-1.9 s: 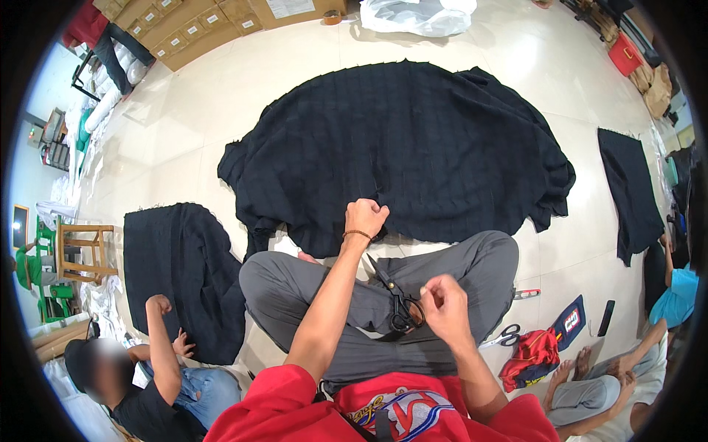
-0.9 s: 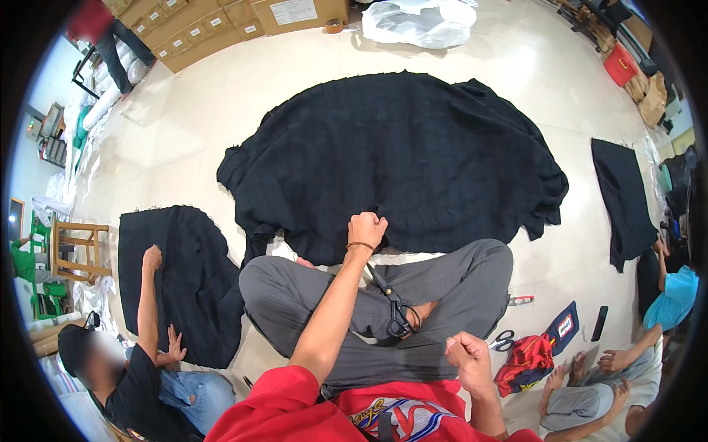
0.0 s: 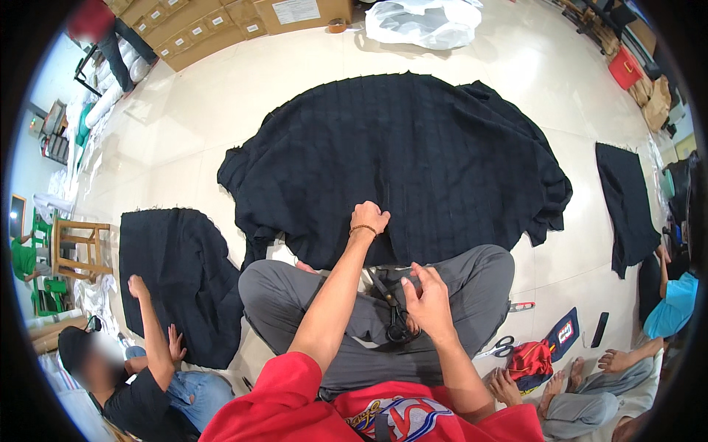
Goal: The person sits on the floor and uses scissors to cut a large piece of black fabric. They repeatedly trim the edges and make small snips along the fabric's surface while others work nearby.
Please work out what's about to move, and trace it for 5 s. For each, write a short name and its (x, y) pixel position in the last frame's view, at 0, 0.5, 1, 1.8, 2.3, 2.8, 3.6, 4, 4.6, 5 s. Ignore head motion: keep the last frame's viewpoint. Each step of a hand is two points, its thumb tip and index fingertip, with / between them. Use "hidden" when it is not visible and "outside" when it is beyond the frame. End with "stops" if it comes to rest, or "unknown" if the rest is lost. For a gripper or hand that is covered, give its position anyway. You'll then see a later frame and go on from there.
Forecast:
left hand: (386, 211)/(379, 219) (388, 206)/(382, 213) (389, 206)/(383, 215) (389, 211)/(382, 220) (389, 189)/(381, 196) (385, 191)/(377, 196) (387, 203)/(380, 207) (385, 202)/(379, 207) (390, 178)/(384, 180) (382, 175)/(376, 177)
right hand: (407, 281)/(414, 264) (434, 330)/(440, 341) (437, 390)/(434, 392) (418, 270)/(428, 250) (422, 287)/(430, 305) (461, 385)/(470, 403) (413, 330)/(421, 334) (423, 265)/(431, 248) (435, 291)/(444, 308) (470, 366)/(477, 380)

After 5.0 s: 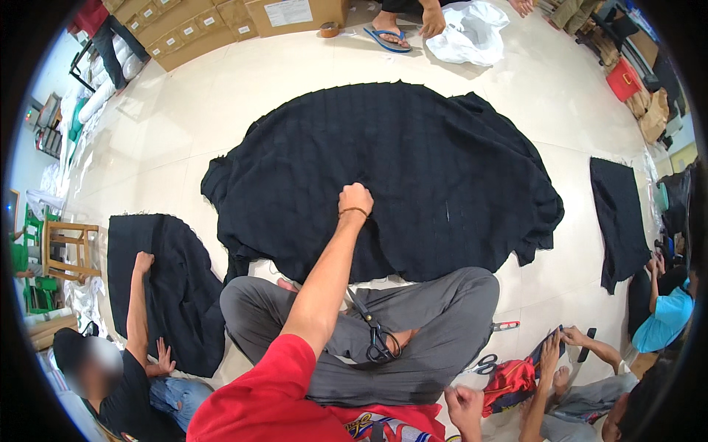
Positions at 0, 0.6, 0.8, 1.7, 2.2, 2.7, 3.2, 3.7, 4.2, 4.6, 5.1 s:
black tailor's scissors with brass pivot: (371, 323) (371, 323) (371, 323) (371, 323) (371, 323) (372, 320) (391, 325) (388, 317) (387, 319) (411, 299) (407, 257)
left hand: (369, 191)/(363, 193) (346, 223)/(343, 226) (354, 256)/(354, 251) (353, 272)/(344, 247) (335, 267)/(331, 249) (370, 285)/(377, 277) (372, 283)/(372, 279) (371, 280)/(371, 276) (370, 282)/(371, 278) (353, 279)/(346, 286) (357, 258)/(354, 264)
right hand: (448, 389)/(454, 402) (494, 322)/(490, 310) (516, 306)/(515, 303) (509, 308)/(509, 308) (514, 301)/(522, 293) (378, 354)/(380, 330) (396, 337)/(388, 335) (391, 325)/(384, 325) (393, 330)/(384, 330) (396, 317)/(406, 307) (387, 273)/(401, 268)

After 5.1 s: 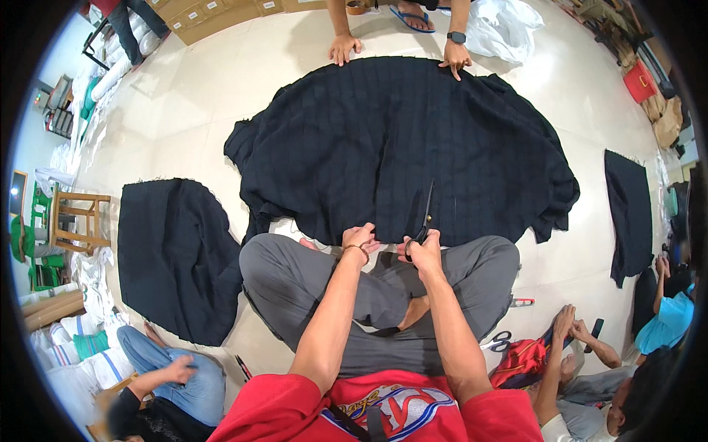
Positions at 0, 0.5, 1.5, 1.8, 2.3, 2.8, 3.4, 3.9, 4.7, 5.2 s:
black tailor's scissors with brass pivot: (426, 222) (431, 220) (470, 216) (465, 217) (465, 220) stops
left hand: (376, 224)/(372, 231) (378, 224)/(373, 227) (387, 206)/(395, 213) (378, 206)/(381, 224) (372, 207)/(379, 217) (372, 212)/(371, 222) (365, 212)/(369, 208) (361, 212)/(373, 201) (363, 210)/(369, 208) (385, 216)/(384, 212)
right hand: (407, 237)/(420, 233) (407, 229)/(420, 229) (441, 220)/(457, 216) (431, 224)/(450, 219) (428, 225)/(447, 221) (427, 227)/(448, 223) (423, 230)/(444, 226) (421, 230)/(443, 227) (421, 231)/(443, 226) (428, 228)/(448, 224)

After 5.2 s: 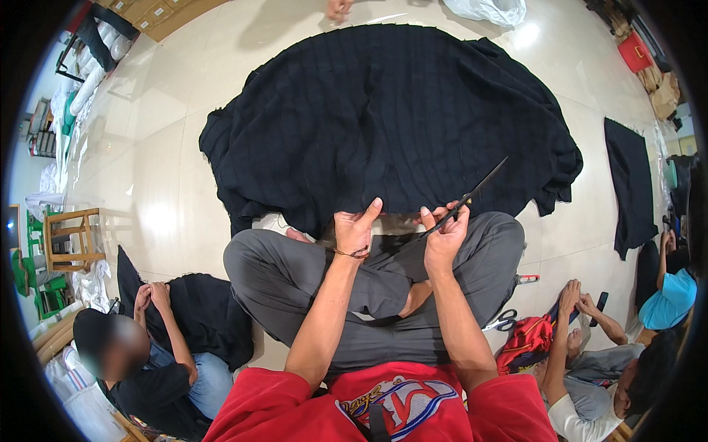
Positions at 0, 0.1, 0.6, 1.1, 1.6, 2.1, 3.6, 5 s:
large black fabric: (392, 124) (391, 124) (390, 124) (389, 124) (389, 124) (384, 125) (397, 121) (377, 122)
black tailor's scissors with brass pivot: (466, 200) (463, 198) (468, 199) (468, 199) (468, 200) (471, 201) (425, 135) (459, 167)
left hand: (377, 200)/(376, 195) (381, 203)/(377, 197) (390, 212)/(387, 210) (390, 217)/(387, 212) (384, 206)/(379, 209) (386, 207)/(378, 209) (358, 35)/(353, 28) (373, 112)/(377, 113)
right hand: (425, 210)/(447, 204) (425, 210)/(446, 203) (427, 210)/(448, 205) (428, 211)/(449, 204) (426, 211)/(449, 205) (431, 213)/(453, 206) (423, 154)/(432, 142) (472, 192)/(474, 174)

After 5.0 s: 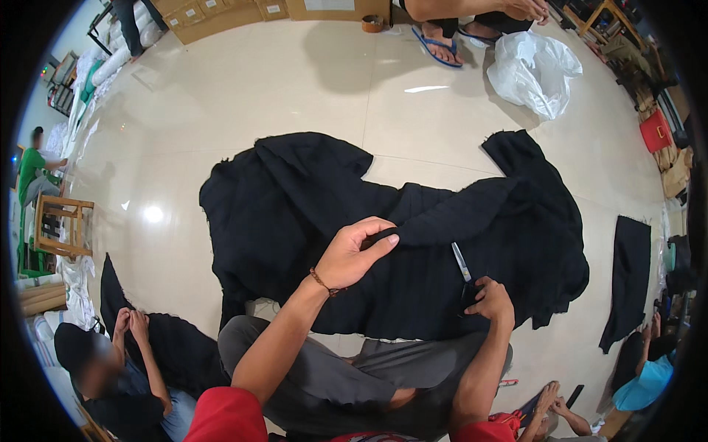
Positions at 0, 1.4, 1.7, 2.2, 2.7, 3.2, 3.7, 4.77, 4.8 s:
large black fabric: (398, 249) (404, 231) stops
left hand: (397, 239)/(401, 235) (403, 258)/(407, 256) (406, 259)/(407, 259) (404, 257)/(406, 258) (403, 264)/(405, 262) (402, 263)/(405, 262) (404, 267)/(406, 265) (400, 272)/(402, 270) (399, 274)/(401, 270)
right hand: (473, 306)/(480, 288) (419, 260)/(420, 254) (419, 260)/(420, 255) (421, 261)/(421, 255) (419, 264)/(419, 258) (420, 264)/(420, 258) (418, 266)/(418, 259) (416, 271)/(416, 264) (416, 271)/(416, 264)

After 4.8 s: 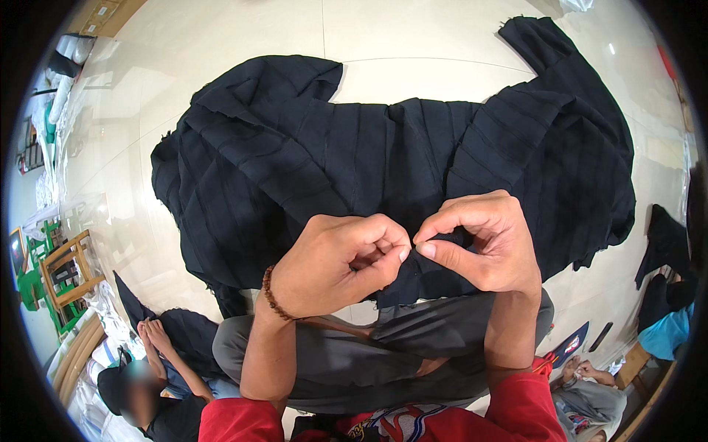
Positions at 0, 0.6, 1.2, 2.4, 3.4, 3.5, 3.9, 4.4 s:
large black fabric: (397, 190) (397, 186) (396, 188) (392, 198) (357, 209) (358, 207) stops
black tailor's scissors with brass pivot: hidden hidden hidden (500, 222) (557, 224) (556, 213) (559, 204) (557, 205)
left hand: (398, 258)/(400, 249) (389, 239)/(390, 237) (400, 249)/(405, 245) (405, 200)/(414, 198) (413, 230)/(420, 229) (413, 232)/(422, 231) (413, 237)/(423, 235) (413, 239)/(419, 238)
right hand: (425, 249)/(423, 239) (433, 245)/(431, 238) (431, 243)/(428, 237) (503, 249)/(511, 225) (592, 294)/(587, 212) (598, 281)/(588, 196) (611, 252)/(593, 179) (612, 246)/(589, 179)

